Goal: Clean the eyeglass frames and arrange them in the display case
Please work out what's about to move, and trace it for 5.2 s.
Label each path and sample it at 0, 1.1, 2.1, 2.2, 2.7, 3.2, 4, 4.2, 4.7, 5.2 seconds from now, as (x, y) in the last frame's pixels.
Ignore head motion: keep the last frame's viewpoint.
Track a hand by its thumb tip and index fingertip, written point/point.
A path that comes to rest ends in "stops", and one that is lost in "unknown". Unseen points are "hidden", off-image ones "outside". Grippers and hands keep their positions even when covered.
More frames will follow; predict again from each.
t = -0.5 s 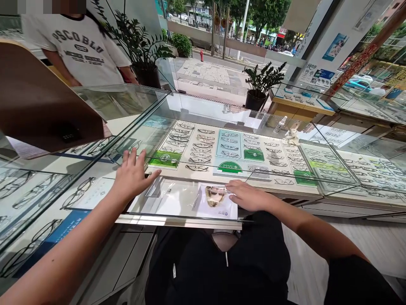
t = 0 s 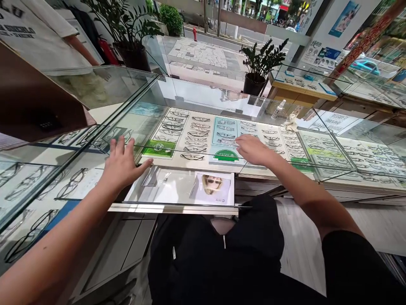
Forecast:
thin dark-rimmed eyeglasses: hidden hidden (211, 169) (218, 151) (226, 131) (230, 131) stops
slim black eyeglasses: hidden hidden hidden hidden hidden hidden (222, 135) (222, 139) (220, 158) (242, 128)

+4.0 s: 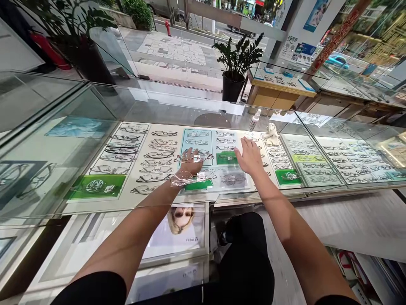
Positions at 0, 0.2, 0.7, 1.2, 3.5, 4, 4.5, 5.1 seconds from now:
slim black eyeglasses: (193, 153) (193, 160) (185, 196) (201, 167) (195, 142) stops
thin metal eyeglasses: hidden hidden hidden hidden (191, 152) (190, 207) (202, 139) (210, 129)
left hand: (202, 161)/(200, 155) (203, 159)/(199, 154) (202, 213)/(198, 203) (209, 190)/(204, 170) (208, 157)/(206, 152) (195, 220)/(198, 212) (212, 149)/(206, 148) (210, 133)/(204, 134)

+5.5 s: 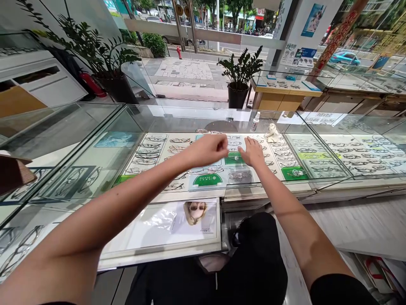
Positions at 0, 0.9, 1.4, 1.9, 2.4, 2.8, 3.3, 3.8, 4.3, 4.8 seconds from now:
light wire-frame eyeglasses: hidden hidden (205, 140) (203, 153) (200, 200) (210, 160) (217, 124) (215, 126) (211, 126) (211, 126)
right hand: (240, 146)/(245, 138) (239, 146)/(245, 139) (238, 146)/(244, 138) (238, 146)/(244, 139) (239, 147)/(245, 139) (239, 146)/(245, 139) (239, 146)/(245, 139) (239, 147)/(245, 139) (232, 155)/(231, 156) (173, 197)/(175, 195)

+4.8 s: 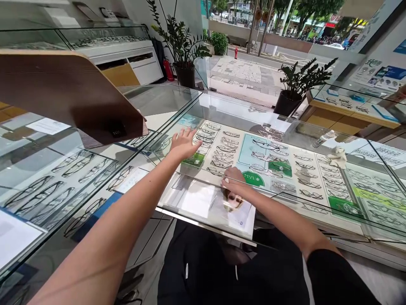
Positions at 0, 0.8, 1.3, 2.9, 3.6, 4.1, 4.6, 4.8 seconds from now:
thick black eyeglasses: hidden (219, 168) (210, 191) (230, 154) stops
brown thin-rimmed eyeglasses: hidden hidden hidden hidden hidden (209, 190) (223, 150) (229, 134)
right hand: (224, 180)/(225, 179) (218, 170)/(219, 167) (217, 193)/(218, 192) (217, 182)/(216, 182) unknown

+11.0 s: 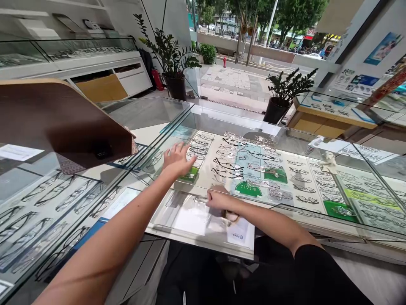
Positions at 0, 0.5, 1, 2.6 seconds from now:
white display drawer: (203, 222) (203, 222) (203, 222) (205, 212)
gray wire-frame eyeglasses: (200, 201) (225, 146) (236, 125) (247, 133)
left hand: (196, 155)/(189, 146) (195, 154)/(189, 145) (194, 154)/(189, 145) (197, 217)/(180, 212)
right hand: (208, 203)/(209, 202) (234, 151)/(234, 152) (239, 131)/(239, 131) (301, 191)/(304, 182)

